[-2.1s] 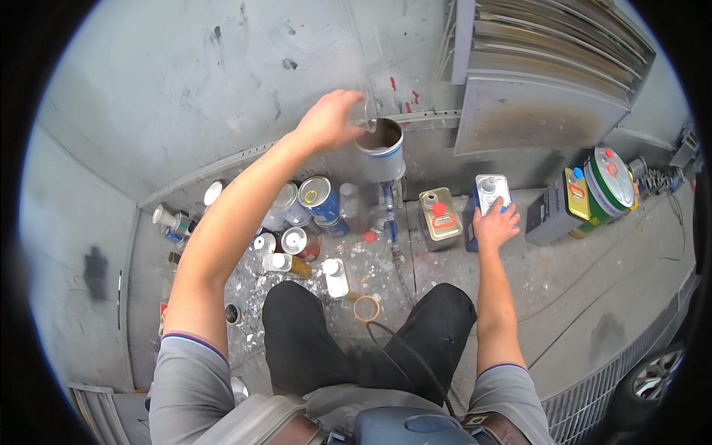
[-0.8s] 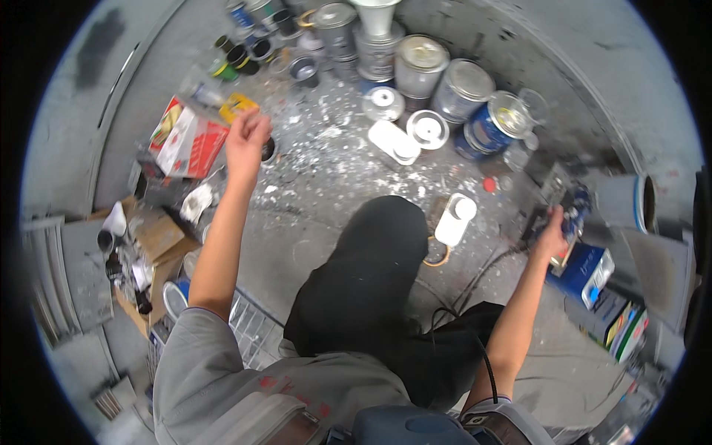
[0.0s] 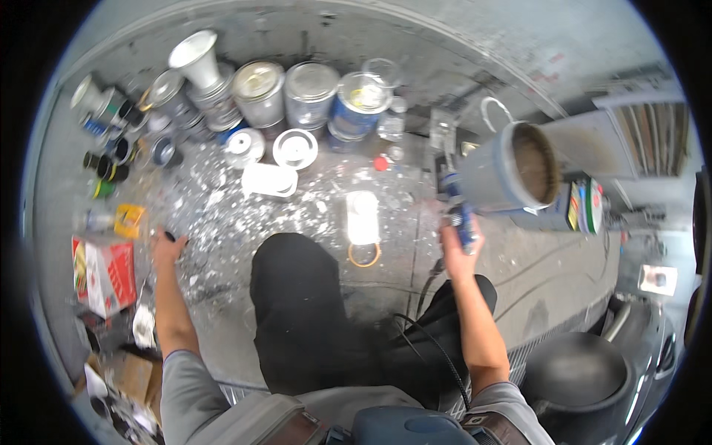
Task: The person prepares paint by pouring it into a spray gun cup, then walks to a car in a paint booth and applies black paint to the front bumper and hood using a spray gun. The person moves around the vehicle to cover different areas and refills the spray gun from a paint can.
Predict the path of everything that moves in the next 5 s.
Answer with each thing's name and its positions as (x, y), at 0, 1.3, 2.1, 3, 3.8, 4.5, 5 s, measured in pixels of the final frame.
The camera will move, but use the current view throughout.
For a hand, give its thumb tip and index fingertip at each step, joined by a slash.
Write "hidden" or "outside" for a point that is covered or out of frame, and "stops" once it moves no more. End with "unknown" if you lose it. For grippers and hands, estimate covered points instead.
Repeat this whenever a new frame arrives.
blue spray gun with paint cup: (462, 187) (408, 224) outside outside outside outside outside
round paint cup lid: (168, 237) (427, 199) outside outside outside outside outside
gray air hose: (424, 295) hidden hidden (275, 382) (278, 386) (283, 387) (272, 368)
left hand: (184, 240)/(158, 224) (409, 254)/(465, 141) outside outside outside outside outside
right hand: (445, 224)/(448, 221) (382, 249)/(394, 215) (275, 419)/(250, 413) (234, 438)/(221, 423) (236, 437)/(238, 433) (249, 443)/(247, 437) (242, 424)/(240, 417)

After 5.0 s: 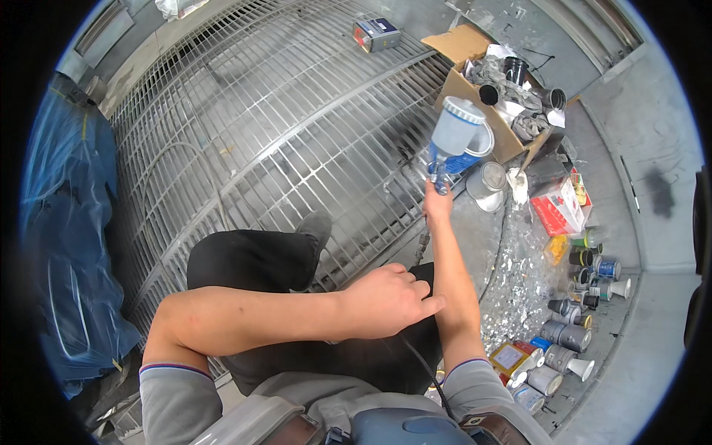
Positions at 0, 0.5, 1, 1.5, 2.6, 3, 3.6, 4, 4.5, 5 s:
blue spray gun with paint cup: (443, 155) (444, 150) (437, 149) (433, 153) (446, 158) (441, 156) (447, 184) (404, 67) outside outside
round paint cup lid: (464, 110) (466, 104) (458, 100) (454, 107) (465, 110) (457, 111) (463, 133) (397, 25) outside outside
left hand: (408, 312)/(433, 301) (419, 310)/(439, 302) (419, 307)/(439, 298) (409, 311)/(431, 303) (410, 311)/(417, 303) (404, 305)/(413, 297) (298, 165)/(306, 141) (113, 256)/(126, 286) (125, 53)/(128, 64) (133, 51)/(135, 60)
right hand: (426, 179)/(429, 183) (429, 178)/(431, 185) (423, 175)/(424, 183) (419, 178)/(421, 186) (430, 186)/(431, 192) (428, 182)/(431, 191) (438, 215)/(444, 219) (412, 99)/(429, 113) outside outside

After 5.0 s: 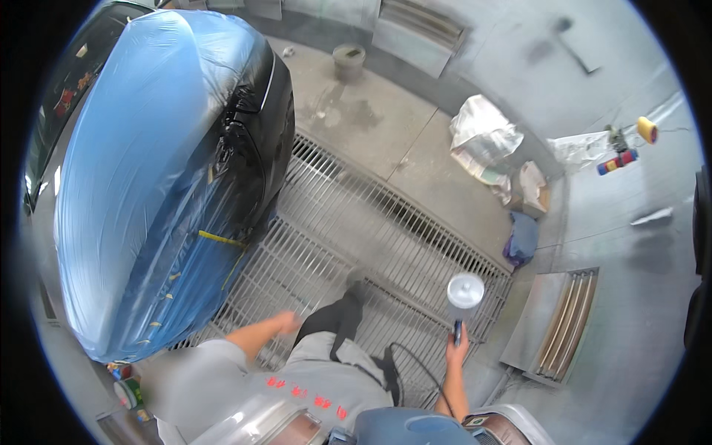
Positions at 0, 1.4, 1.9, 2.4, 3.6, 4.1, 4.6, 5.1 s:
blue spray gun with paint cup: (461, 315) (387, 120) (369, 114) (358, 138) (348, 132) (355, 132) (349, 111) (337, 126)
round paint cup lid: (465, 289) (398, 94) (380, 84) (355, 106) (356, 99) (369, 90) (372, 71) (353, 84)
gray air hose: hidden (398, 160) (382, 188) (384, 192) (380, 195) (381, 209) (391, 201) (377, 210)
left hand: (299, 326)/(296, 324) (406, 206)/(391, 209) (374, 242)/(369, 246) (367, 226)/(363, 228) (374, 233)/(368, 235) (367, 247)/(361, 246) (380, 249)/(375, 248) (353, 256)/(349, 253)
right hand: (451, 332)/(463, 322) (384, 129)/(381, 132) (369, 127)/(367, 127) (364, 146)/(362, 147) (353, 146)/(352, 150) (358, 149)/(354, 147) (355, 127)/(348, 121) (344, 145)/(338, 140)

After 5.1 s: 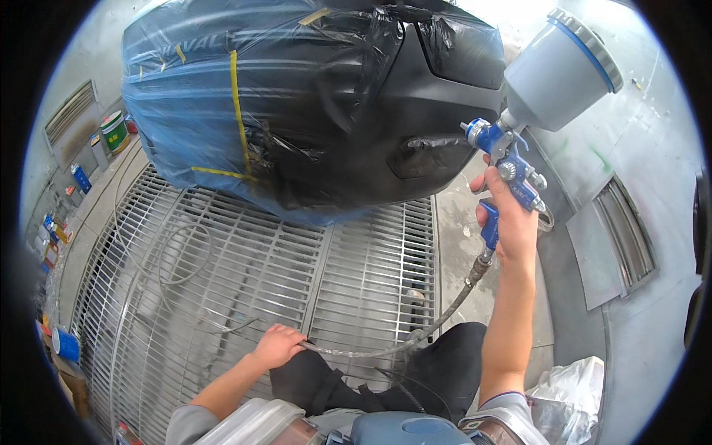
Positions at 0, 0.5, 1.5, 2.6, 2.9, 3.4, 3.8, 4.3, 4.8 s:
blue spray gun with paint cup: (508, 125) (511, 174) (489, 178) (391, 65) (361, 57) (505, 102) (482, 135) (479, 137) (497, 130)
round paint cup lid: (586, 48) (600, 136) (551, 154) outside outside (576, 40) (532, 62) (520, 63) (544, 59)
gray air hose: (395, 348) (405, 324) (434, 311) (396, 331) (392, 321) (432, 321) (442, 335) (452, 328) (456, 322)
left hand: (302, 349)/(304, 340) (321, 339)/(320, 333) (362, 365)/(360, 363) (325, 366)/(327, 358) (321, 355)/(325, 348) (361, 318)/(369, 305) (512, 213)/(512, 208) (504, 199)/(505, 197) (523, 215)/(526, 201)
right hand: (489, 167)/(485, 161) (491, 202)/(484, 204) (473, 203)/(471, 197) (380, 107)/(383, 117) (353, 100)/(355, 106) (488, 140)/(479, 151) (468, 188)/(470, 180) (473, 182)/(475, 181) (487, 172)/(486, 173)

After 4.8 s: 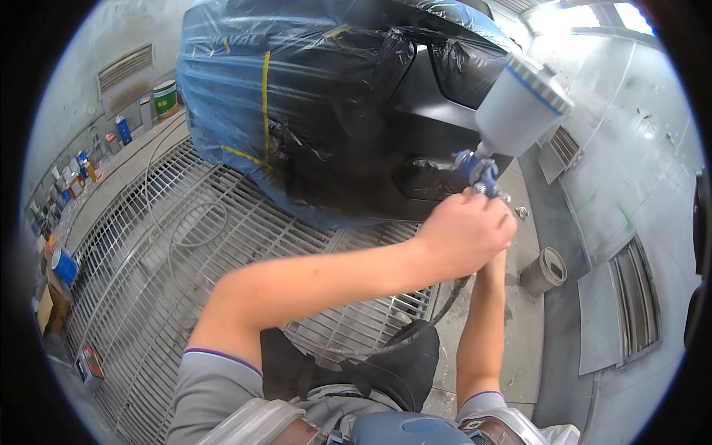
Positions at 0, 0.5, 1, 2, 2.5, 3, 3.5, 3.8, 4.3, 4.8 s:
blue spray gun with paint cup: (485, 152) (541, 54) outside (441, 11) (544, 74) (434, 38) (516, 90) (551, 111) (567, 126) (531, 112)
round paint cup lid: (541, 82) hidden hidden hidden hidden hidden hidden hidden (583, 77) hidden
gray air hose: (406, 339) (451, 312) (438, 334) (420, 336) (442, 333) (417, 343) (461, 343) (480, 329) (491, 306) (469, 354)
left hand: (491, 239)/(495, 224) (310, 336)/(309, 324) (313, 359)/(317, 350) (313, 364)/(318, 356) (316, 361)/(318, 350) (318, 371)/(319, 361) (342, 365)/(343, 352) (357, 355)/(357, 342) (366, 346)/(364, 333) (352, 369)/(354, 357)
right hand: (468, 194)/(469, 196) (535, 76)/(534, 86) (456, 14)/(465, 29) (434, 24)/(437, 35) (535, 94)/(535, 106) (435, 71)/(434, 78) (511, 116)/(511, 124) (546, 131)/(545, 139) (559, 144)/(560, 158) (524, 140)/(525, 151)

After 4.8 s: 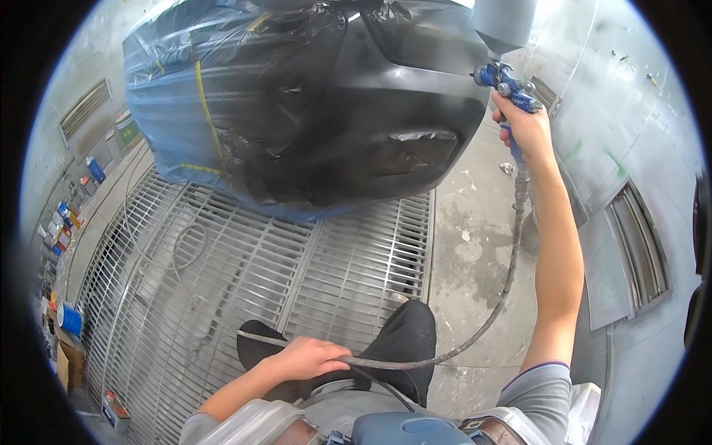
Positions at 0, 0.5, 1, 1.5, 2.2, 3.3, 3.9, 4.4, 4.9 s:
blue spray gun with paint cup: (496, 60) (358, 46) (492, 68) (550, 80) (470, 110) (477, 129) (523, 156) (348, 161) (372, 175)
round paint cup lid: hidden hidden hidden (568, 35) (505, 31) (534, 69) (551, 108) (491, 105) (412, 109)
gray air hose: (462, 347) (415, 358) (480, 333) (497, 282) (422, 331) (429, 328) (447, 312) (379, 333) (377, 328)
left hand: (346, 369)/(348, 356) (336, 376)/(339, 362) (364, 356)/(364, 341) (376, 332)/(374, 318) (334, 346)/(330, 336) (369, 348)/(364, 340) (372, 342)/(365, 335) (344, 352)/(336, 348) (345, 351)/(338, 345)
right hand: (494, 93)/(498, 105) (365, 84)/(369, 92) (494, 97)/(494, 104) (543, 98)/(544, 105) (460, 145)/(463, 158) (467, 159)/(466, 166) (504, 172)/(503, 179) (346, 190)/(354, 176) (363, 203)/(366, 196)

